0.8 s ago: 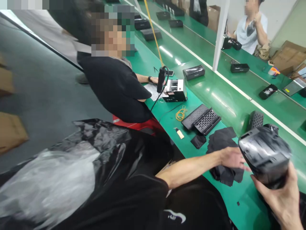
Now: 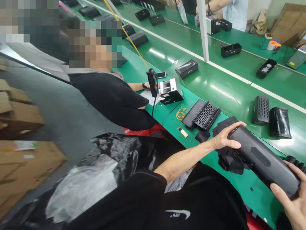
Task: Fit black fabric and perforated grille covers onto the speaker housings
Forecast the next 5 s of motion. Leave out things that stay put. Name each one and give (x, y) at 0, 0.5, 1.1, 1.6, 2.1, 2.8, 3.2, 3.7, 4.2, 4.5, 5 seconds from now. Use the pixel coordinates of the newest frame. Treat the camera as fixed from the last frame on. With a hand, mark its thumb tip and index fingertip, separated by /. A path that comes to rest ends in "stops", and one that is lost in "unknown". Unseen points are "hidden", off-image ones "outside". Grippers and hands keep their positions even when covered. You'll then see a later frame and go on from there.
black speaker housing: (264, 161) (244, 159) (242, 145) (239, 98) (246, 103) stops
perforated black grille cover: hidden (248, 157) (246, 141) (240, 94) (247, 100) stops
perforated black grille cover: hidden hidden hidden hidden (303, 178) (242, 140) stops
black fabric piece: hidden hidden hidden hidden hidden (236, 163) (232, 165) (240, 164) (244, 174) (247, 182) (238, 164)
left hand: (241, 147)/(246, 126) (241, 140)/(238, 138) (242, 130)/(239, 130) (227, 143)/(228, 144) (234, 156)/(233, 158) (232, 152)/(234, 150) (227, 166)/(227, 161) (226, 157)/(223, 158) (232, 164)/(233, 150) (248, 167)/(247, 168) (236, 146)/(230, 154)
right hand: (270, 177)/(286, 162) (259, 171)/(259, 165) (256, 167)/(251, 167) (244, 105)/(243, 109) (286, 186)/(289, 194) (241, 160)/(244, 163) (235, 167)/(234, 170) (249, 173)/(247, 179) unknown

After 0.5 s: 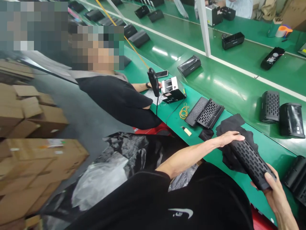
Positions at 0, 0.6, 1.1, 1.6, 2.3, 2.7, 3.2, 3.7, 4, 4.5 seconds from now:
black speaker housing: (249, 162) (246, 145) (244, 94) (251, 100) stops
perforated black grille cover: (252, 161) (251, 142) (245, 89) (252, 96) stops
perforated black grille cover: hidden hidden hidden outside (247, 138) stops
black fabric piece: hidden hidden hidden hidden (241, 161) (237, 162) (245, 162) (249, 173) (252, 182) (243, 163)
left hand: (246, 138)/(243, 136) (247, 128)/(244, 128) (231, 141)/(232, 142) (239, 154)/(238, 156) (236, 150)/(238, 148) (232, 164)/(232, 159) (231, 155)/(228, 156) (237, 162)/(238, 148) (253, 168)/(252, 168) (240, 145)/(234, 153)
right hand: (265, 172)/(265, 165) (262, 166)/(257, 165) (249, 100)/(248, 104) (295, 187)/(299, 195) (246, 159)/(249, 162) (240, 166)/(239, 168) (254, 172)/(252, 177) unknown

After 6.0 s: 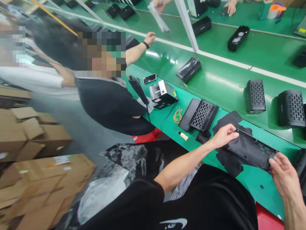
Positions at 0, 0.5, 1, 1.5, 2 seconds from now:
right hand: (269, 159)/(275, 155) (271, 165)/(275, 158) (269, 165)/(271, 158) (266, 165)/(266, 158) (261, 166)/(264, 158)

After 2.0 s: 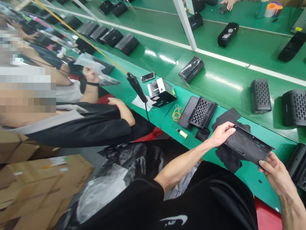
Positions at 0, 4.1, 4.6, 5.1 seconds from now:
perforated black grille cover: (248, 145) (235, 134) (247, 136) (250, 137)
black fabric piece: (247, 145) (235, 136) hidden hidden
left hand: (237, 130)/(236, 130) (221, 122)/(247, 128) (240, 135)/(254, 133) (248, 140)/(262, 124)

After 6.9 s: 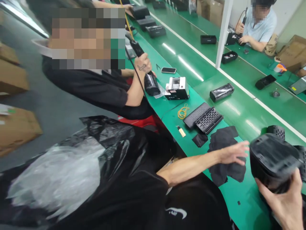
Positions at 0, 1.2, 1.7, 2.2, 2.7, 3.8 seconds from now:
perforated black grille cover: hidden (247, 183) (237, 179) (249, 144) hidden (288, 148)
black speaker housing: (274, 161) (250, 170) (235, 180) (246, 145) hidden (284, 148)
left hand: (246, 154)/(253, 146) (240, 154)/(239, 143) (235, 155)/(231, 154) (238, 134)/(234, 129) (213, 148)/(213, 149) (229, 177)/(219, 171)
right hand: (256, 178)/(278, 159) (262, 183)/(264, 176) (249, 188)/(244, 185) (254, 158)/(250, 157) unknown

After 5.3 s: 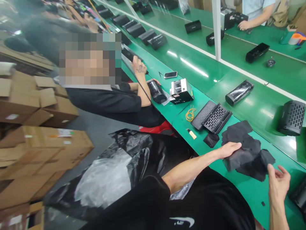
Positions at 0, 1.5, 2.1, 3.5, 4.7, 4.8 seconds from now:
black fabric piece: (238, 157) (229, 177) (236, 167) (249, 153) (262, 164) (263, 164)
perforated black grille cover: hidden (218, 112) (246, 146) (251, 153) (264, 164) (265, 165)
left hand: (244, 143)/(238, 152) (237, 173)/(226, 171) (247, 163)/(238, 167) (241, 145)/(240, 138) (246, 148)/(251, 141) (247, 148)/(252, 141)
right hand: (265, 163)/(276, 164) (224, 104)/(221, 103) (243, 156)/(241, 145) (263, 156)/(267, 157) unknown

